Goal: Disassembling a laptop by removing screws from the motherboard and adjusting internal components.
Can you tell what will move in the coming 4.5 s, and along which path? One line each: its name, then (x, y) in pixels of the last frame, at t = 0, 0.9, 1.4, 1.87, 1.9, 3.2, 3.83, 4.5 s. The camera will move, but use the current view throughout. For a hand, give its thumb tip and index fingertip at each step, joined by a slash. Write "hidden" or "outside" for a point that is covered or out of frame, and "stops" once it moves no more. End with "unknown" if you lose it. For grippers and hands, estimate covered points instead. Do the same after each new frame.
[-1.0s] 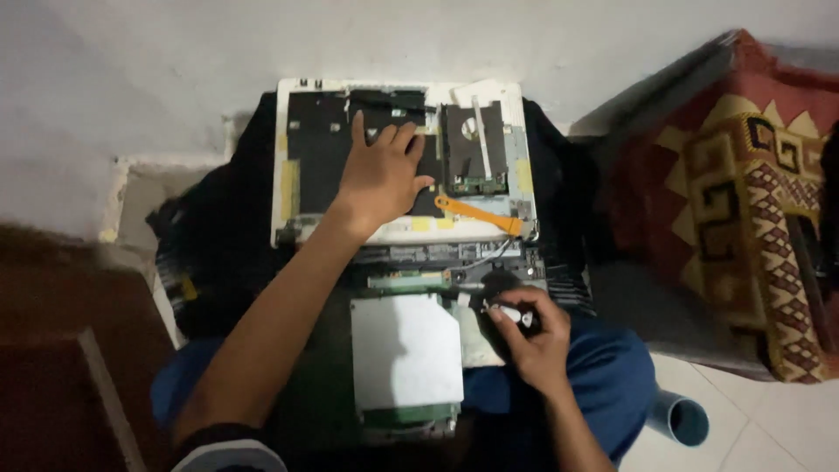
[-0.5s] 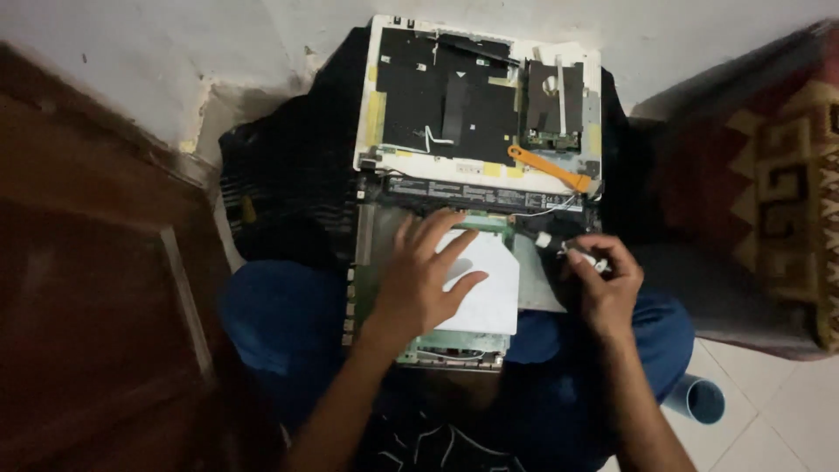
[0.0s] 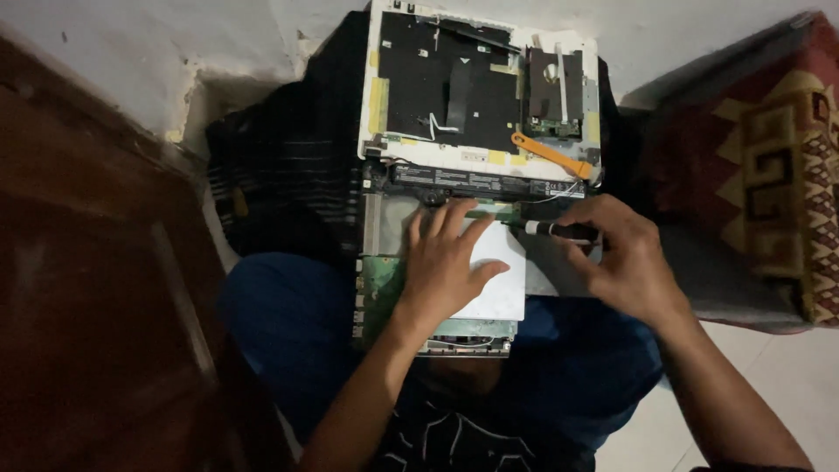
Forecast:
black and silver screwdriver: (556, 229) (549, 227) (535, 218) (545, 212) (546, 212) (543, 212) (532, 213) (532, 210)
right hand: (562, 238)/(558, 216) (552, 243)/(547, 219) (543, 229)/(539, 219) (558, 225)/(544, 193) (558, 223)/(544, 186) (543, 231)/(539, 196) (531, 218)/(535, 200) (543, 225)/(525, 187)

